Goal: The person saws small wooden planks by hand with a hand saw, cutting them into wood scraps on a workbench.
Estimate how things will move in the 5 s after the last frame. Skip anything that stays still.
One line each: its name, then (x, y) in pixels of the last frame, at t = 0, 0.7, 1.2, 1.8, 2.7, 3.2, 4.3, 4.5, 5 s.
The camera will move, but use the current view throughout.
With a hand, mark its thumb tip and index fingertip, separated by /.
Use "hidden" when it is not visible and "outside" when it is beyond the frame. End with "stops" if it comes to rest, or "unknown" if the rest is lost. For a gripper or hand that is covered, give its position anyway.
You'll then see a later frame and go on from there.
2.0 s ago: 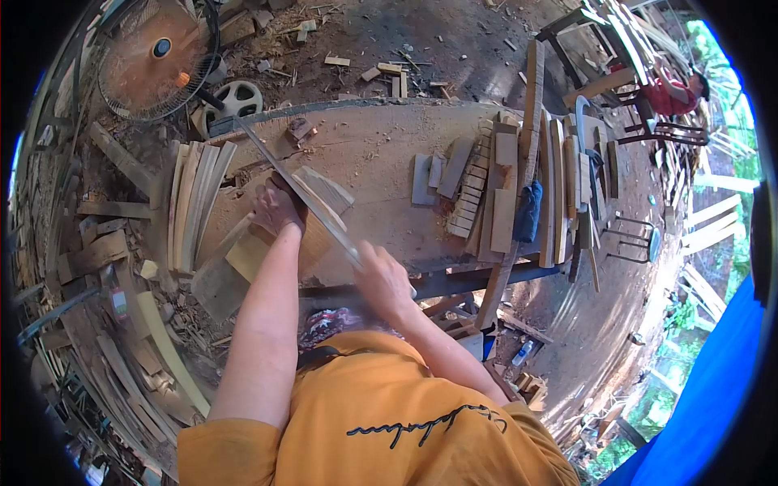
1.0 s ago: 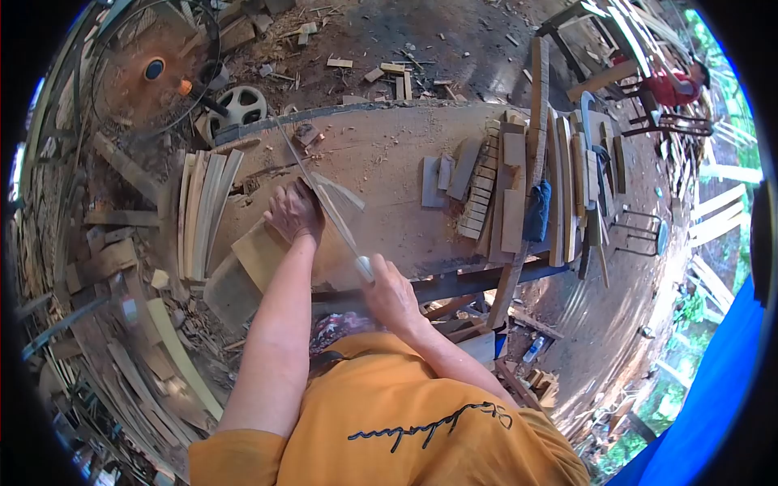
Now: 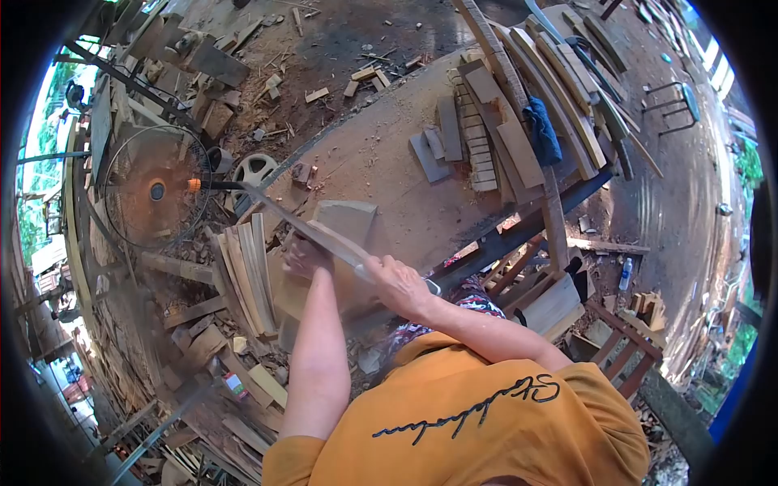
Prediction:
hand saw: (326, 241) (353, 270) (340, 255) (344, 262) (331, 245) (329, 246) (348, 259) (323, 241) (350, 261)
right hand: (380, 278)/(376, 264) (410, 318)/(408, 310) (382, 287)/(379, 277) (394, 305)/(388, 293) (377, 294)/(377, 279) (375, 284)/(373, 272) (402, 303)/(399, 290) (372, 282)/(371, 267) (397, 305)/(395, 290)

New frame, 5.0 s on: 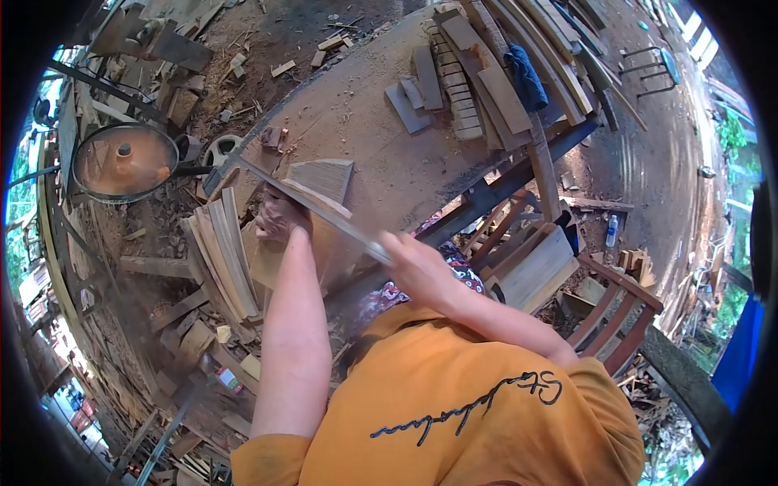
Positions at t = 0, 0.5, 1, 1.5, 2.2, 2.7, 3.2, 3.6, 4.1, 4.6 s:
hand saw: (331, 217) (346, 227) (337, 220) (317, 207) (307, 199) (329, 219) (291, 212) (295, 218) (300, 219) (303, 218)
left hand: (276, 185)/(278, 196) (274, 188)/(274, 195) (272, 188)/(273, 198) (273, 194)/(276, 194) (283, 184)/(280, 192) (275, 179)/(280, 191) (265, 204)/(273, 212) (270, 215)/(277, 214) (274, 216)/(281, 216) (267, 202)/(274, 207)
right hand: (388, 262)/(384, 245) (410, 273)/(408, 257) (400, 264)/(398, 249) (383, 249)/(377, 236) (365, 245)/(359, 228) (392, 269)/(390, 253) (344, 238)/(341, 223) (349, 245)/(354, 230) (364, 246)/(364, 231) (354, 247)/(360, 232)

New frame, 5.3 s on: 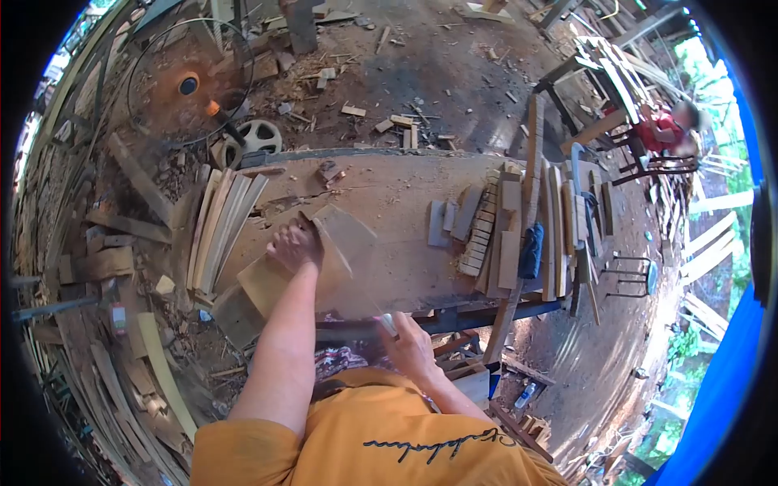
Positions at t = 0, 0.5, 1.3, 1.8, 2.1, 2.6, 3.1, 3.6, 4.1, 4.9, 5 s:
hand saw: (361, 286) (356, 278) (475, 224) stops
left hand: (300, 216)/(297, 224) (297, 219)/(295, 225) (310, 219)/(302, 226) (306, 217)/(302, 224) (302, 219)/(300, 226) (327, 253)/(301, 229) (306, 253)/(286, 235) (301, 252)/(281, 238) (300, 252)/(280, 238) (295, 245)/(277, 230) (294, 245)/(277, 230)
right hand: (381, 327)/(393, 322) (379, 330)/(391, 326) (462, 283)/(481, 281) (456, 295)/(477, 276) (440, 300)/(455, 284) (394, 324)/(397, 302) (396, 311)/(399, 300) (396, 306)/(399, 295) (367, 281)/(371, 265) (390, 292)/(404, 264) (438, 286)/(458, 268)

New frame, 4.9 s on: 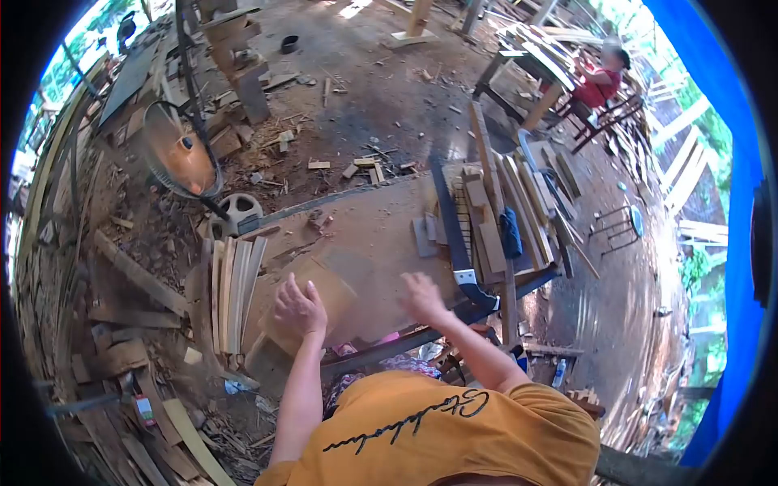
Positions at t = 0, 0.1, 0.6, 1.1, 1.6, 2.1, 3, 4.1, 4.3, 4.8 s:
hand saw: (453, 231) (453, 231) (452, 233) (410, 241) (389, 247) (463, 274) (366, 300) (368, 308) (370, 308) (357, 299)
left hand: (309, 284)/(290, 275) (309, 284)/(290, 275) (310, 283)/(291, 275) (309, 284)/(291, 276) (308, 285)/(289, 277) (308, 286)/(288, 278) (324, 274)/(300, 266) (322, 277)/(298, 270) (312, 273)/(297, 271) (304, 263)/(300, 271)
right hand: (401, 302)/(405, 276) (439, 286)/(451, 265) (461, 296)/(475, 275) (448, 290)/(447, 295) (436, 267)/(430, 286) (504, 316)/(485, 330) (411, 355)/(413, 342) (419, 355)/(421, 334) (420, 353)/(421, 333) (401, 345)/(403, 324)

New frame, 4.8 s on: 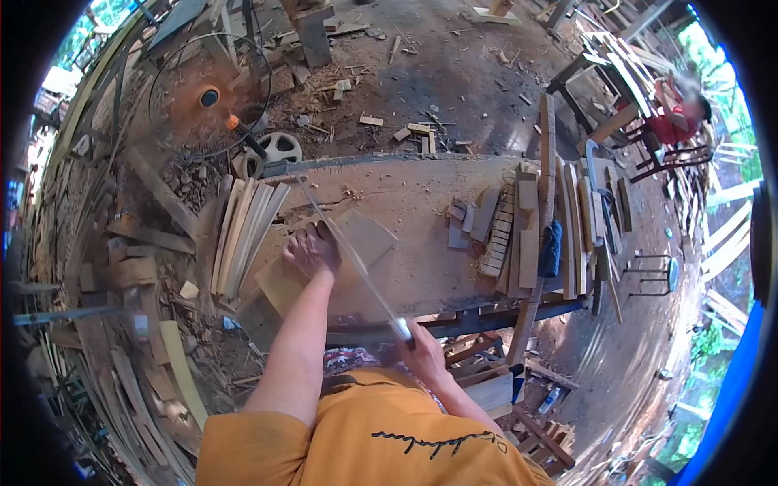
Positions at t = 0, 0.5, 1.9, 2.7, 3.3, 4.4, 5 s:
hand saw: (365, 277) (366, 279) (345, 244) (356, 263) (344, 244) (423, 289) (407, 290)
left hand: (319, 224)/(314, 230) (319, 224)/(314, 230) (313, 230)/(314, 238) (315, 233)/(316, 238) (314, 229)/(312, 231) (365, 252)/(335, 227) (367, 288)/(347, 258)
right hand: (397, 340)/(406, 320) (401, 343)/(408, 324) (377, 303)/(385, 295) (385, 312)/(391, 302) (373, 293)/(381, 286) (445, 362)/(455, 362) (440, 361)/(447, 358)

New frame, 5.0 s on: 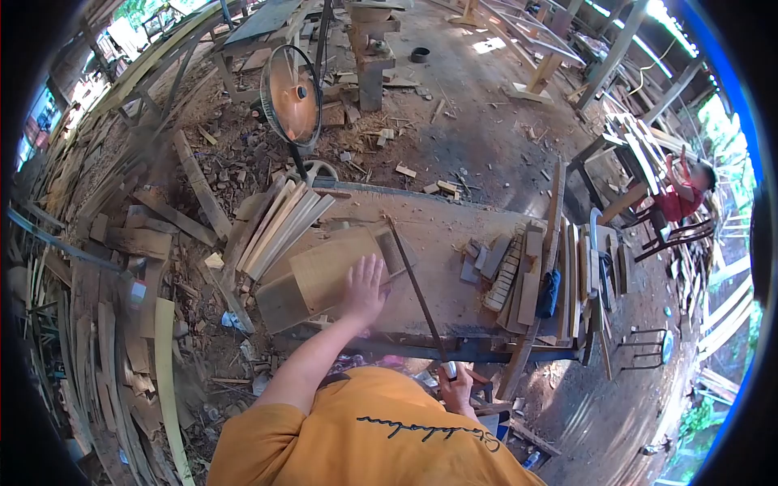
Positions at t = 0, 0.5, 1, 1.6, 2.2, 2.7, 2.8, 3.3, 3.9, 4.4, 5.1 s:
hand saw: (422, 301) (423, 306) (452, 314) (432, 346) (448, 306) (404, 281) (403, 279) (404, 302) (398, 289) (397, 289) (404, 292)
wide wooden plank: (346, 265) (341, 275) (348, 264) (373, 263) (351, 266) (350, 261) (350, 259) (357, 264) stops
left hand: (388, 292)/(379, 260) (338, 283)/(313, 264) (309, 264)/(287, 274) (355, 238)/(328, 238) (317, 263)/(298, 262) (377, 249)/(357, 230) (380, 242)/(362, 225) (368, 237)/(361, 235) (379, 237)/(367, 233) (374, 236)/(364, 234) (364, 225)/(357, 236)
right hand: (439, 370)/(446, 369) (440, 368)/(447, 371) (474, 382)/(481, 381) (437, 403)/(447, 398) (444, 387)/(451, 387) (415, 351)/(424, 351) (417, 348)/(425, 348) (413, 351)/(424, 347) (403, 334)/(414, 331) (401, 331)/(410, 329) (411, 329)/(419, 327)

